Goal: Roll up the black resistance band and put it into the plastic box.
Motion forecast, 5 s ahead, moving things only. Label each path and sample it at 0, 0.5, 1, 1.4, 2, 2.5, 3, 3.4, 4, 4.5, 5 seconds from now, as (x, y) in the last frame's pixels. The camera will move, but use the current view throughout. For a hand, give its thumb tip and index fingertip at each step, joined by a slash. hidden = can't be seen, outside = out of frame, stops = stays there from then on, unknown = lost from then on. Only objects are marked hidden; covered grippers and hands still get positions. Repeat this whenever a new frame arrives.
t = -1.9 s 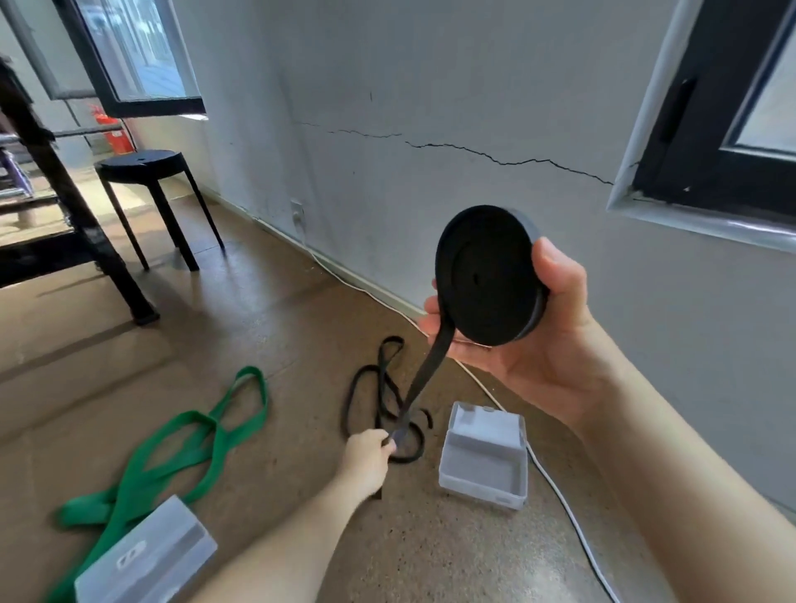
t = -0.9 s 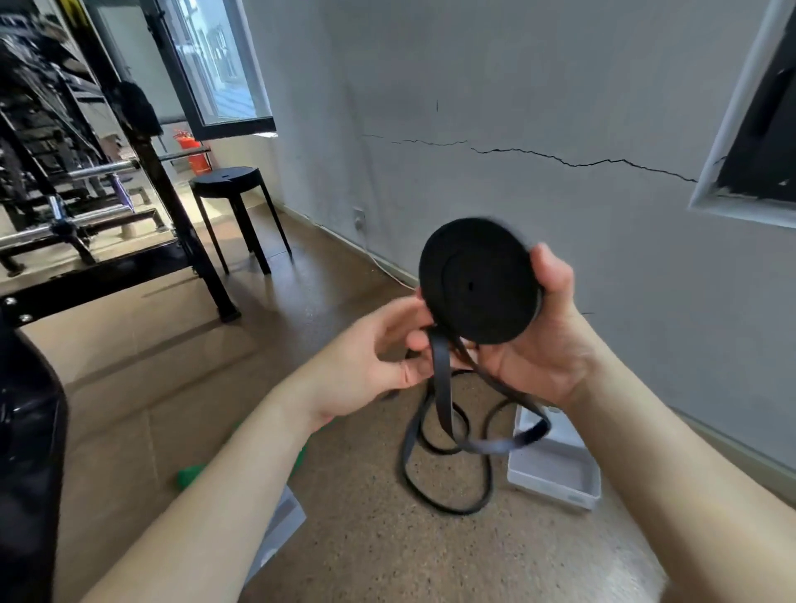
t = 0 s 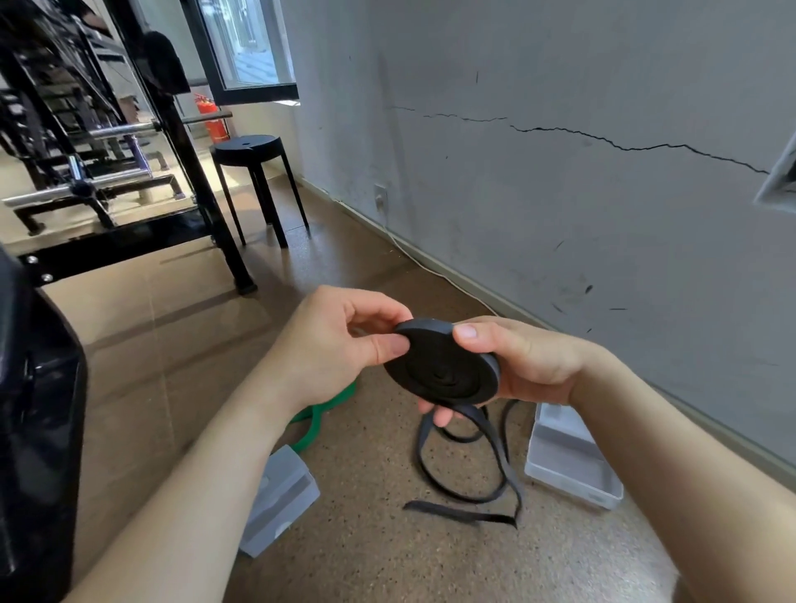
black resistance band, coiled: (439, 364) (419, 326) (371, 291) (365, 311) (396, 270) (393, 277) (398, 321) (405, 277) (388, 308) (407, 273) (393, 288)
left hand: (409, 342)/(421, 326) (380, 344)/(388, 316) (336, 306)/(336, 276) (330, 315)/(330, 276) (381, 301)/(355, 269) (367, 302)/(347, 242) (371, 323)/(383, 262) (382, 302)/(380, 283) (355, 318)/(352, 285) (404, 302)/(378, 272) (371, 312)/(352, 256)
right hand: (440, 338)/(403, 370) (441, 271)/(365, 334) (411, 334)/(378, 331) (406, 345)/(405, 329) (420, 298)/(415, 299) (440, 284)/(416, 314) (439, 279)/(399, 338) (460, 250)/(395, 292) (426, 326)/(428, 327) (436, 299)/(435, 303) (436, 339)/(432, 313)

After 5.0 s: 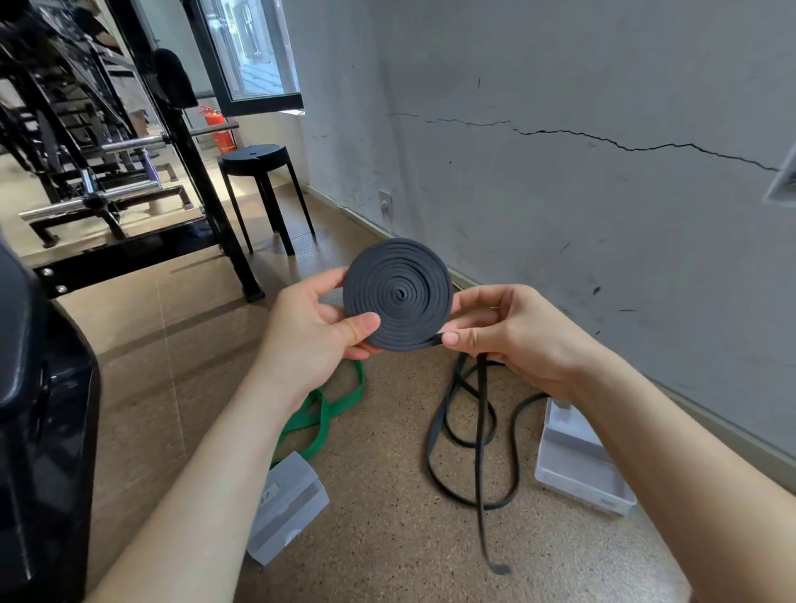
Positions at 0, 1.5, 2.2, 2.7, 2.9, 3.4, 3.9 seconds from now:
black resistance band, coiled: (398, 295) (403, 280) (416, 285) (410, 267) (409, 278) (410, 296) (423, 277)
left hand: (376, 319)/(357, 263) (389, 308)/(376, 272) (398, 308)/(383, 270) (395, 304)/(381, 268) (390, 312)/(377, 274) (389, 324)/(380, 281) (411, 317)/(401, 286)
right hand: (441, 345)/(436, 319) (443, 351)/(439, 314) (442, 315)/(457, 289) (426, 344)/(436, 270) (437, 339)/(444, 272) (431, 345)/(439, 295) (422, 333)/(436, 288)

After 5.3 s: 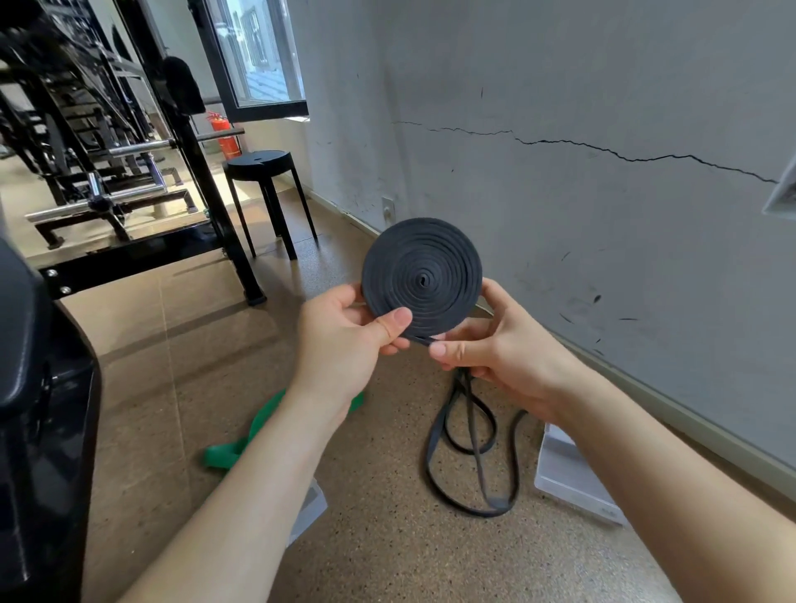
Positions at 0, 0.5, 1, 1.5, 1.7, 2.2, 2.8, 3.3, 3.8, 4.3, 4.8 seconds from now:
black resistance band, coiled: (422, 279) (411, 292) (423, 272) (421, 297) (416, 312) (427, 280) (412, 284) (415, 286) (406, 291) (420, 286) (397, 284)
left hand: (406, 311)/(396, 289) (389, 322)/(380, 291) (423, 317)/(413, 294) (392, 333)/(383, 291) (384, 343)/(382, 298) (410, 310)/(373, 275) (389, 312)/(366, 250) (416, 319)/(374, 245) (395, 328)/(367, 242) (406, 313)/(367, 247) (385, 329)/(353, 243)
right hand: (429, 354)/(441, 283) (444, 343)/(442, 286) (447, 313)/(469, 287) (445, 359)/(443, 301) (453, 352)/(456, 309) (449, 320)/(483, 288) (420, 346)/(455, 248) (422, 344)/(450, 266) (443, 344)/(451, 280) (447, 330)/(460, 255) (455, 357)/(448, 285)

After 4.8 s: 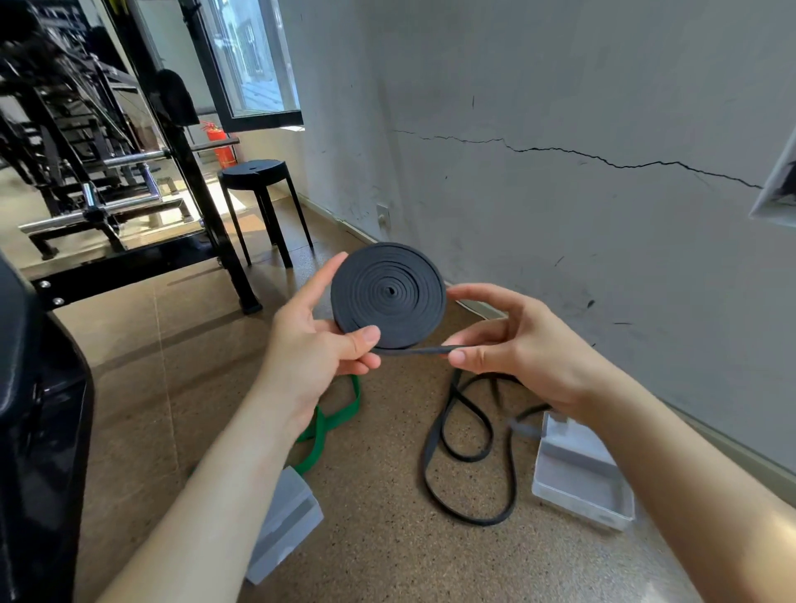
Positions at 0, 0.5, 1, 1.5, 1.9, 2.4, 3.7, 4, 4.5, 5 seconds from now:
black resistance band, coiled: (388, 293) (400, 302) (418, 282) (414, 294) (421, 302) (422, 317) (421, 320) (424, 288) stops
left hand: (377, 339)/(343, 253) (379, 349)/(365, 252) (401, 319)/(355, 247) (397, 342)/(366, 250) (421, 351)/(382, 257) (407, 355)/(391, 254) (400, 353)/(397, 258) (407, 320)/(362, 243) (403, 338)/(373, 239) (406, 343)/(386, 240)
right hand: (447, 365)/(438, 294) (449, 355)/(443, 291) (453, 322)/(466, 259) (444, 352)/(460, 258) (443, 354)/(454, 258) (447, 355)/(449, 282) (454, 356)/(449, 307) (456, 327)/(459, 287) (473, 339)/(463, 296) (491, 317)/(488, 290)

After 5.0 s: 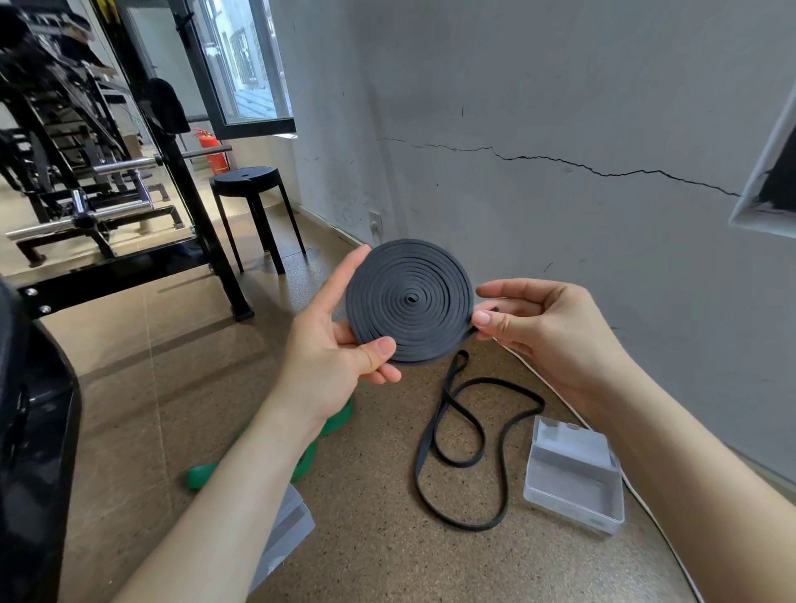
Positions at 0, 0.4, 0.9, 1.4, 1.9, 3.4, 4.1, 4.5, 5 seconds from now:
black resistance band, coiled: (410, 300) (409, 309) (415, 316) (510, 321) (593, 478) (705, 533) (668, 525) (539, 427) (329, 450)
clear plastic box with red-bordered label: (573, 475) (573, 475) (573, 475) (573, 475) (573, 475) (568, 539) (571, 529) (577, 528) (577, 528)
clear plastic box with small white label: (284, 532) (284, 532) (284, 532) (284, 532) (284, 532) (284, 532) (284, 532) (284, 532) (263, 528)
left hand: (393, 349)/(372, 248) (390, 355)/(380, 251) (401, 349)/(377, 251) (494, 357)/(480, 276) (566, 485)/(559, 468) (508, 504)/(525, 496) (571, 558)/(558, 492) (436, 458)/(445, 426) (253, 585)/(220, 513)
right hand: (475, 323)/(473, 297) (463, 338)/(460, 303) (461, 336)/(466, 304) (556, 328)/(557, 317) (623, 495)/(625, 488) (727, 571)/(733, 552) (690, 564)/(695, 542) (564, 453)/(563, 436) (357, 452)/(350, 441)

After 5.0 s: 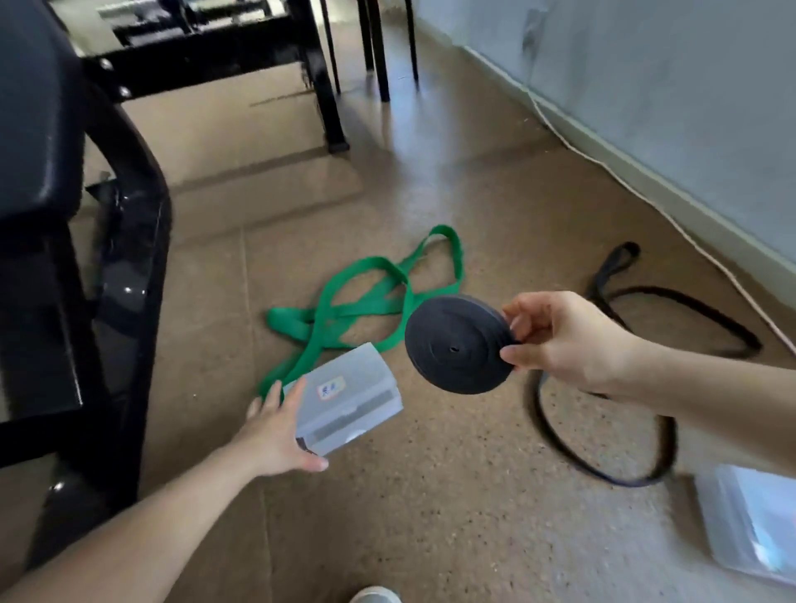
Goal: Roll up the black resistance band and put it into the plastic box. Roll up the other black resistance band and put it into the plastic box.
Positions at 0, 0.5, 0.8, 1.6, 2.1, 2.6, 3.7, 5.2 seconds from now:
black resistance band, coiled: (459, 344) (414, 407) (413, 455) (409, 479) (405, 456) (412, 437) (407, 448) (423, 466)
clear plastic box with small white label: (345, 400) (409, 451) (430, 469) (422, 457) (422, 416) (419, 419) (392, 406) (416, 429)
left hand: (329, 463)/(298, 371) (371, 437)/(364, 408) (376, 415)/(376, 418) (373, 439)/(342, 450) (378, 424)/(381, 376) (391, 453)/(387, 444) (416, 478)/(401, 453) (468, 395)/(489, 394)
right hand: (503, 358)/(497, 340) (474, 418)/(463, 402) (460, 456)/(450, 447) (455, 467)/(439, 459) (452, 459)/(435, 446) (453, 441)/(437, 431) (441, 434)/(429, 421) (669, 475)/(619, 408)

